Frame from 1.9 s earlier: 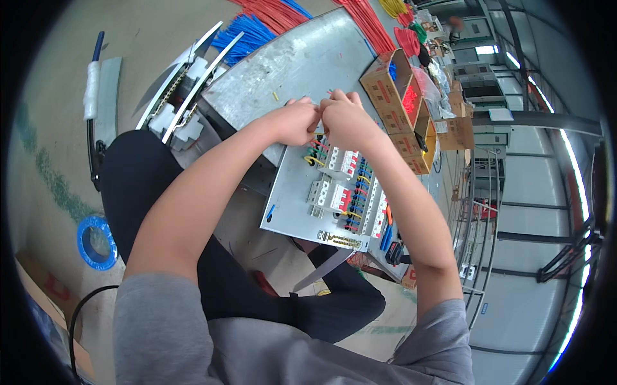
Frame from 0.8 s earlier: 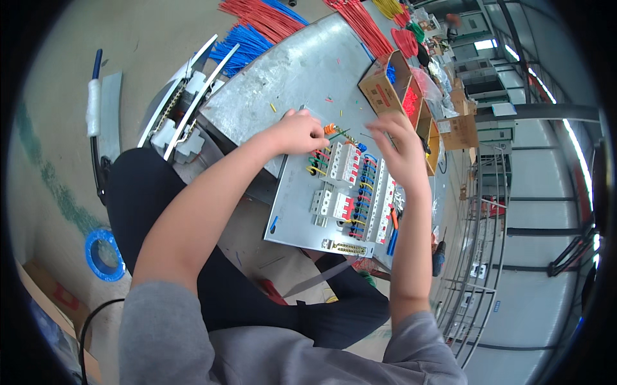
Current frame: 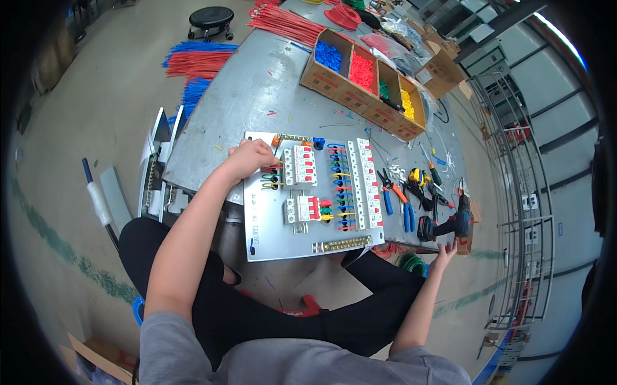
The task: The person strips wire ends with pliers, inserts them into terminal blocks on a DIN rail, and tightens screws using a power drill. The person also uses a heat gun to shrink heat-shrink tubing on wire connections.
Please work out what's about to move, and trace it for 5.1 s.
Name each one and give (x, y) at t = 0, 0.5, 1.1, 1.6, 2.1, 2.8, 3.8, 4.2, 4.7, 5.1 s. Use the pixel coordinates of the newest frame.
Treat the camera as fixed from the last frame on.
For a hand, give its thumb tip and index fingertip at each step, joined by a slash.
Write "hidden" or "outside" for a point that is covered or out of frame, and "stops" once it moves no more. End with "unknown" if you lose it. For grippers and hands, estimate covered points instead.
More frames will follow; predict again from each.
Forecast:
cordless power drill: (455, 222) (468, 217) (326, 145) (309, 131) (295, 118) (329, 111) (354, 123) (367, 107) (470, 196) (457, 226)
left hand: (278, 162)/(271, 167) (271, 154)/(275, 157) (279, 165)/(283, 167) (281, 163)/(286, 162) (280, 165)/(284, 165) (266, 153)/(274, 154) (257, 169)/(264, 163) (258, 168)/(260, 164) (251, 155)/(254, 162) (249, 154)/(238, 164)
right hand: (442, 243)/(454, 239) (465, 207)/(464, 209) (365, 164)/(367, 147) (357, 154)/(355, 140) (344, 145)/(352, 139) (357, 145)/(349, 126) (353, 153)/(355, 144) (369, 150)/(372, 135) (441, 202)/(444, 200) (435, 227)/(439, 227)

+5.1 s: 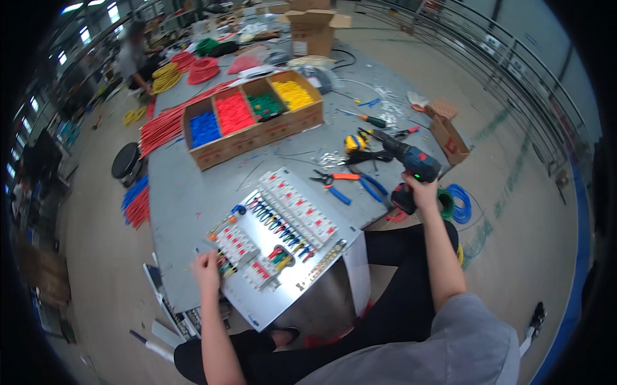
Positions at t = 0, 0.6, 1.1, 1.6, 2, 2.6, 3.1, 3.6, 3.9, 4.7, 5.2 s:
short green wire: (212, 241) (212, 241) (191, 257) (207, 252) (205, 258) hidden hidden hidden (209, 253) stops
left hand: (215, 250)/(216, 261) (210, 248)/(212, 258) (205, 247)/(210, 253) (223, 245)/(223, 241) stops
right hand: (406, 175)/(410, 172) (402, 160)/(404, 159) (389, 219)/(401, 203) (220, 234)/(220, 229) (217, 242)/(217, 240) (207, 246)/(211, 240) (206, 250)/(208, 245) (209, 246)/(212, 241) (228, 234)/(229, 232) stops

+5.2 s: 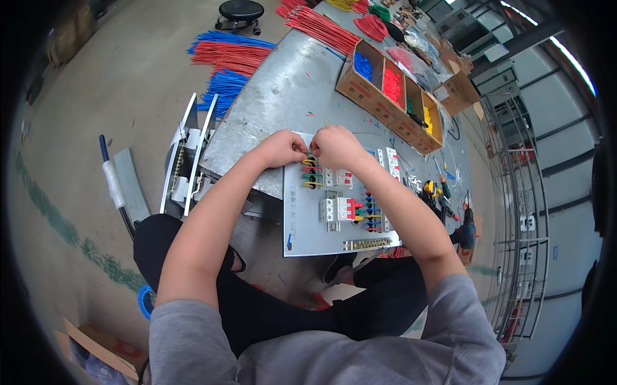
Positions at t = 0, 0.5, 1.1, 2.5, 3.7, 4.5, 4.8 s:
cordless power drill: (466, 231) (466, 231) (466, 231) (466, 231) (467, 229) (410, 140) (396, 133)
left hand: (301, 159)/(301, 154) (299, 159)/(300, 154) (297, 158)/(295, 155) (306, 154)/(297, 156) (317, 160)/(310, 161) stops
right hand: (321, 154)/(319, 152) (320, 154)/(318, 151) (318, 156)/(312, 153) (446, 252)/(444, 248) (462, 224)/(463, 220) (405, 157)/(411, 155) (392, 151)/(399, 151)

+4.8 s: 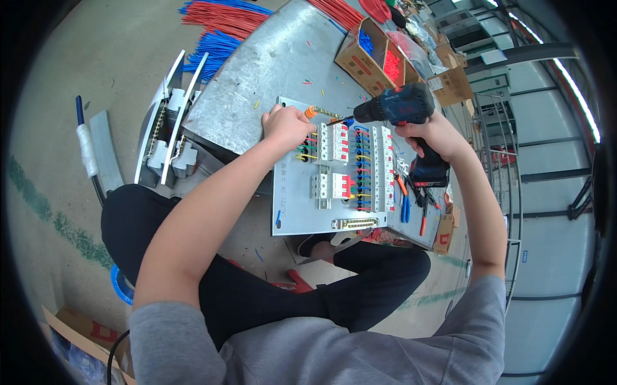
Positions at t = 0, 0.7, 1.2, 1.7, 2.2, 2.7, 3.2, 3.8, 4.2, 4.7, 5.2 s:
cordless power drill: (406, 114) (394, 96) (396, 93) (470, 97) (472, 185) (447, 216) stops
short green wire: hidden hidden (310, 128) (299, 128) (279, 127) (277, 119) (292, 128) (305, 128) (304, 127) (302, 130) (299, 129)
left hand: (313, 130)/(305, 129) (312, 131)/(304, 130) (310, 122)/(299, 129) (291, 123)/(287, 123) (272, 123)/(266, 126) (270, 120)/(276, 114) (288, 128)/(285, 126) (295, 131)/(293, 128) (294, 129)/(292, 127) (294, 130)/(293, 127) (289, 127)/(286, 126)
right hand: (398, 131)/(405, 133) (390, 121)/(401, 122) (399, 121)/(390, 111) (441, 121)/(438, 105) (451, 181)/(453, 175) (433, 210)/(436, 207) (408, 229)/(417, 229) (323, 131)/(321, 127) (315, 125)/(317, 127) (301, 131)/(310, 125) (299, 129)/(304, 118)

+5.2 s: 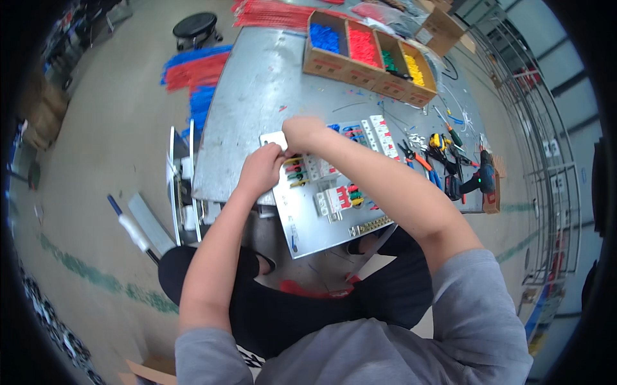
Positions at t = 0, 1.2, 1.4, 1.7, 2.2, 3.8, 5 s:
left hand: (280, 158)/(278, 158) (311, 194)/(305, 147) (313, 194)/(304, 146) (296, 197)/(293, 144) (270, 177)/(277, 156) (306, 197)/(304, 166) (276, 171)/(285, 162)
right hand: (290, 156)/(292, 142) (338, 184)/(325, 145) (338, 183)/(325, 144) (340, 185)/(325, 138) (342, 183)/(325, 140) (342, 184)/(324, 146) (340, 187)/(322, 145)

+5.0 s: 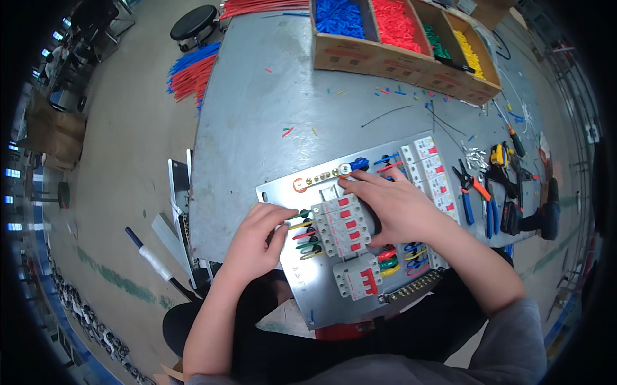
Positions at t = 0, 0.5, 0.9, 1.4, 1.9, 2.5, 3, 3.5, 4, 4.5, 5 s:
metal panel with circuit breakers: (359, 225) (359, 225) (359, 225) (359, 225) (359, 225) (359, 225) (359, 225) (359, 225) (365, 216) (344, 173) (380, 127)
left hand: (283, 228)/(294, 215) (322, 252)/(328, 242) (376, 270)/(373, 241) (383, 263)/(373, 248) (329, 164)/(327, 157) (337, 160)/(331, 158) (362, 271)/(366, 248) (344, 283)/(335, 251) (357, 278)/(346, 246) (350, 320)/(403, 289) (379, 264)/(444, 234)
right hand: (371, 239)/(348, 183) (427, 197)/(426, 162) outside outside (474, 293)/(469, 301) (473, 211)/(465, 195) (452, 249)/(450, 238) (456, 233)/(459, 209) (404, 199)/(426, 168) (399, 188)/(413, 172) (399, 192)/(393, 193)

